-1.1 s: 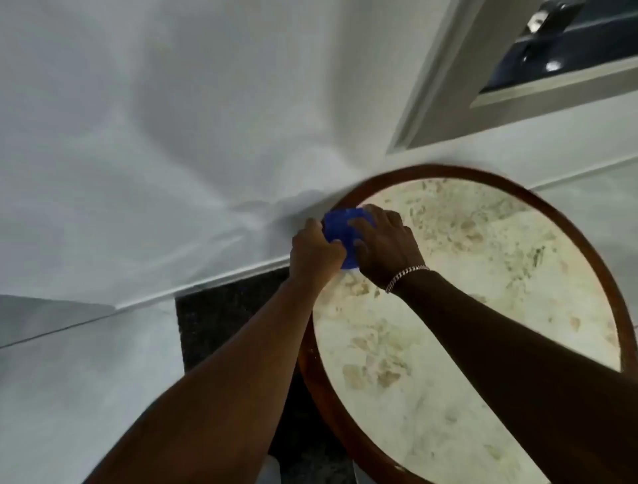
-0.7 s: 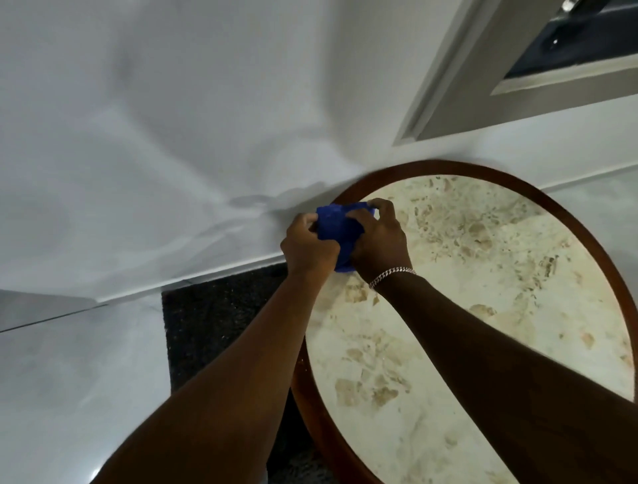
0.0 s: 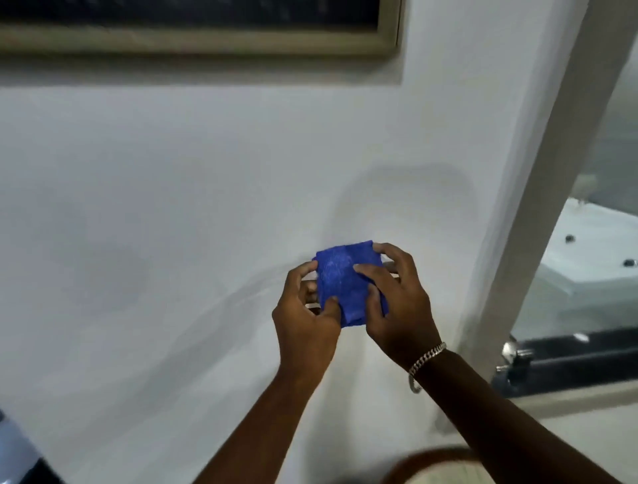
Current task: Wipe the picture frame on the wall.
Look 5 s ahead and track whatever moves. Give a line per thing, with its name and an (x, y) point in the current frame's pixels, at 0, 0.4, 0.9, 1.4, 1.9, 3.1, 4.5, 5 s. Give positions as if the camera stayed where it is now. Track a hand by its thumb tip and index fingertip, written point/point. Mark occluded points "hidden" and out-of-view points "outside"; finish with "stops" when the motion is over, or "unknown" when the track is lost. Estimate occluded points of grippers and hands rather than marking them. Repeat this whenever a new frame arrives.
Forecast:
blue folded cloth: (351, 282) (330, 45) (309, 21) (301, 14) (268, 3) (217, 5) (109, 0) (37, 1)
left hand: (334, 297)/(321, 260) (301, 79)/(267, 8) outside outside outside outside outside outside
right hand: (373, 282)/(361, 262) (369, 63)/(361, 12) (272, 27)/outside (269, 11)/outside (236, 0)/outside outside outside outside

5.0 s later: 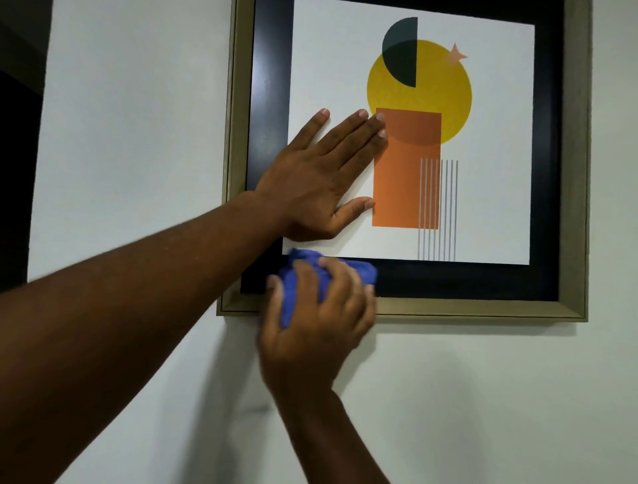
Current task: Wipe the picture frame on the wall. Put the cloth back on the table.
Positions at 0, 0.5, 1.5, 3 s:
blue folded cloth: (319, 286) (375, 300) (431, 303) outside
left hand: (370, 195)/(378, 126) (371, 196)/(377, 126) (360, 209)/(361, 147) outside
right hand: (275, 278)/(295, 265) (343, 302)/(355, 288) (404, 302)/(410, 289) outside

